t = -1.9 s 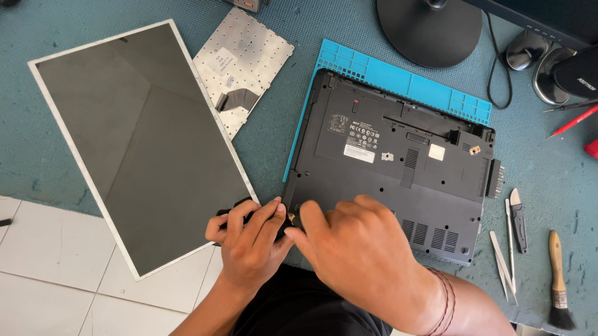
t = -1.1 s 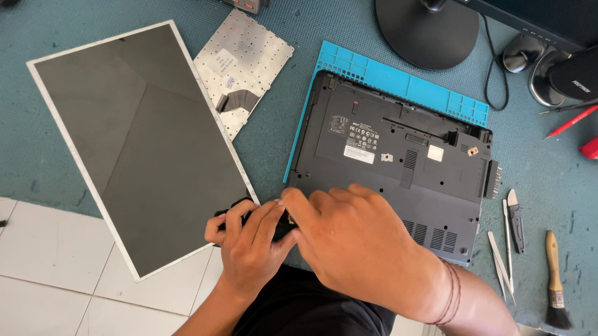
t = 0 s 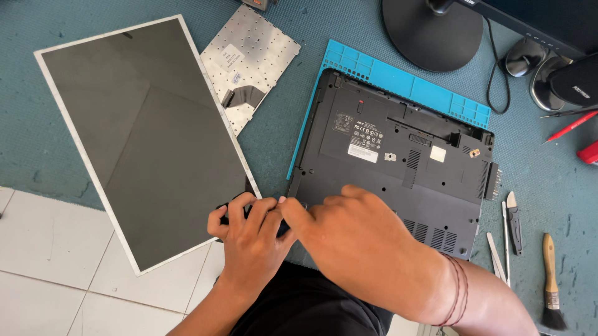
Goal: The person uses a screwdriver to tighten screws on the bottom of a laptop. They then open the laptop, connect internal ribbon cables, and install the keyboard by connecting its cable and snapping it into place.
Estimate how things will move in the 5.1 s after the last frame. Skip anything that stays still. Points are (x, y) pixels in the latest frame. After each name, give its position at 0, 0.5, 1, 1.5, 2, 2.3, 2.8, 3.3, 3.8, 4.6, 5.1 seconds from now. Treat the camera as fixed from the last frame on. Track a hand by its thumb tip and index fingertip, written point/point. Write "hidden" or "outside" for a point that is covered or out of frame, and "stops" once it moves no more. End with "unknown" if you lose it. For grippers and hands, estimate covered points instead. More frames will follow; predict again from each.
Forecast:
black and red screwdriver: hidden (296, 214) (295, 215) (295, 215) (296, 215) hidden hidden hidden (486, 213) (496, 246) (495, 239)
left hand: (283, 199)/(278, 215) (285, 205)/(282, 207) (280, 208)/(282, 208) (288, 206)/(282, 208) (300, 210)/(281, 210) (293, 205)/(281, 211) (291, 207)/(283, 206) (281, 204)/(285, 208) (320, 219)/(297, 212) (421, 242)/(436, 222) (425, 257)/(441, 227)
right hand: (319, 227)/(297, 207) (294, 225)/(326, 218) (294, 226)/(325, 221) (324, 213)/(323, 219) (323, 215)/(324, 221) (331, 212)/(320, 220) (318, 211)/(321, 220) (296, 231)/(316, 213) (498, 224)/(507, 216) (498, 247)/(504, 236) (496, 240)/(499, 233)

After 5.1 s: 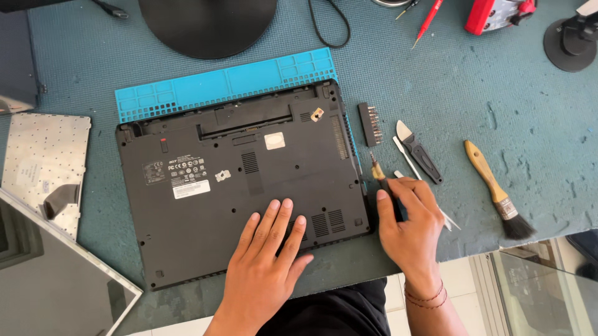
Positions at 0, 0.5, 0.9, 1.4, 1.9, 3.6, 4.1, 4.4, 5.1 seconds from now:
dark gray Acer laptop: (243, 182) (243, 182) (243, 182) (242, 183) (235, 176) (326, 185) (186, 139) (204, 201) (224, 201)
black and red screwdriver: (386, 189) (387, 176) (383, 188) (376, 186) stops
left hand: (313, 251)/(304, 218) (263, 249)/(242, 208) (262, 246)/(243, 207) (192, 216)/(136, 182) (157, 227)/(121, 228) (201, 225)/(162, 171) (301, 205)/(307, 106) (366, 187)/(326, 120) (214, 271)/(210, 245)
right hand: (385, 191)/(386, 181) (387, 178)/(387, 170) (385, 188)/(385, 181) (333, 175)/(361, 133) (329, 171)/(364, 121) (363, 276)/(404, 222) (185, 284)/(138, 258) (145, 319)/(94, 313) (156, 307)/(112, 305)

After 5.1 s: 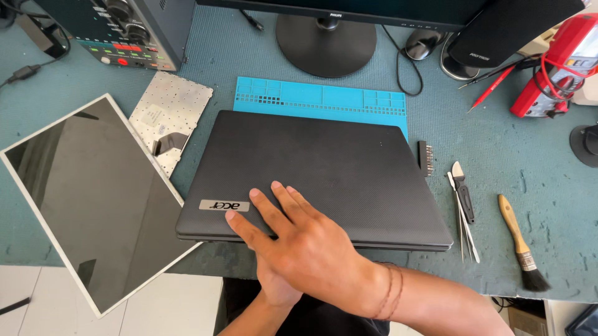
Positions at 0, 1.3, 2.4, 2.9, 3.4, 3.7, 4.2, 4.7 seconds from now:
dark gray Acer laptop: (313, 179) (303, 181) (306, 158) (308, 164) (301, 163) (300, 163) (307, 169) (307, 170)
left hand: (277, 239)/(283, 214) (297, 254)/(277, 289) (290, 257)/(304, 275) (287, 258)/(304, 273) (219, 223)/(219, 206) (231, 214)/(225, 196) (236, 209)/(229, 193) (239, 209)/(233, 194)
right hand: (266, 232)/(237, 218) (356, 99)/(356, 115) (407, 14)/(416, 48) unknown

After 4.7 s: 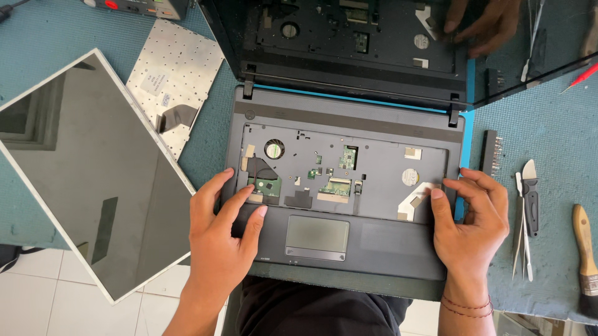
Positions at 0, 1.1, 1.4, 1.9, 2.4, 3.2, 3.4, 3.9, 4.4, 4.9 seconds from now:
dark gray Acer laptop: (342, 159) (345, 156) (353, 157) (354, 156) (356, 151) stops
left hand: (259, 206)/(252, 188) (262, 207)/(243, 177) (259, 207)/(251, 189) (269, 211)/(257, 183) (268, 219)/(259, 193) (269, 219)/(262, 193) (268, 218)/(261, 192) (266, 215)/(258, 195) stops
right hand: (437, 187)/(446, 182) (446, 188)/(453, 181) (455, 185)/(459, 184) (445, 170)/(454, 168) (267, 179)/(264, 183) (264, 185)/(277, 188) (256, 179)/(257, 181) (251, 172)/(267, 184) (254, 174)/(268, 180) (256, 175)/(272, 185)

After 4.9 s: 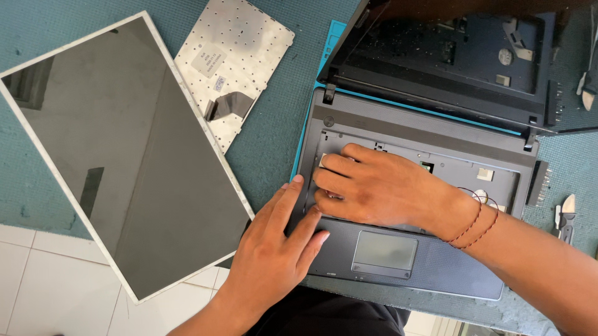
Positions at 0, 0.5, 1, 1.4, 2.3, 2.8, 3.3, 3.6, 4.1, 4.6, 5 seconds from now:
left hand: (325, 229)/(317, 206) (324, 227)/(318, 204) (322, 228)/(314, 204) (321, 197)/(322, 195) (325, 195)/(330, 203) (309, 197)/(318, 189) (310, 213)/(312, 205) (311, 213)/(313, 206) (311, 213)/(315, 204) stops
right hand: (321, 183)/(337, 195) (327, 179)/(337, 192) (332, 178)/(337, 192) (356, 170)/(340, 186) (334, 190)/(331, 200) (334, 196)/(333, 208) (332, 194)/(333, 208) (331, 194)/(335, 210) (326, 195)/(329, 204) (330, 199)/(324, 200) (333, 196)/(328, 195)

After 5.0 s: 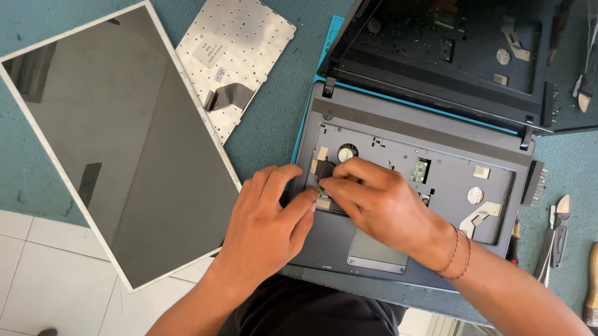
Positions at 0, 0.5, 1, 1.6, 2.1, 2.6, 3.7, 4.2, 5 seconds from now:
right hand: (330, 186)/(325, 186) (339, 175)/(321, 188) (347, 176)/(322, 188) (332, 182)/(326, 190) (324, 181)/(327, 189) (326, 181)/(323, 190) (328, 195)/(325, 198) (327, 196)/(321, 193) (326, 198)/(320, 195)

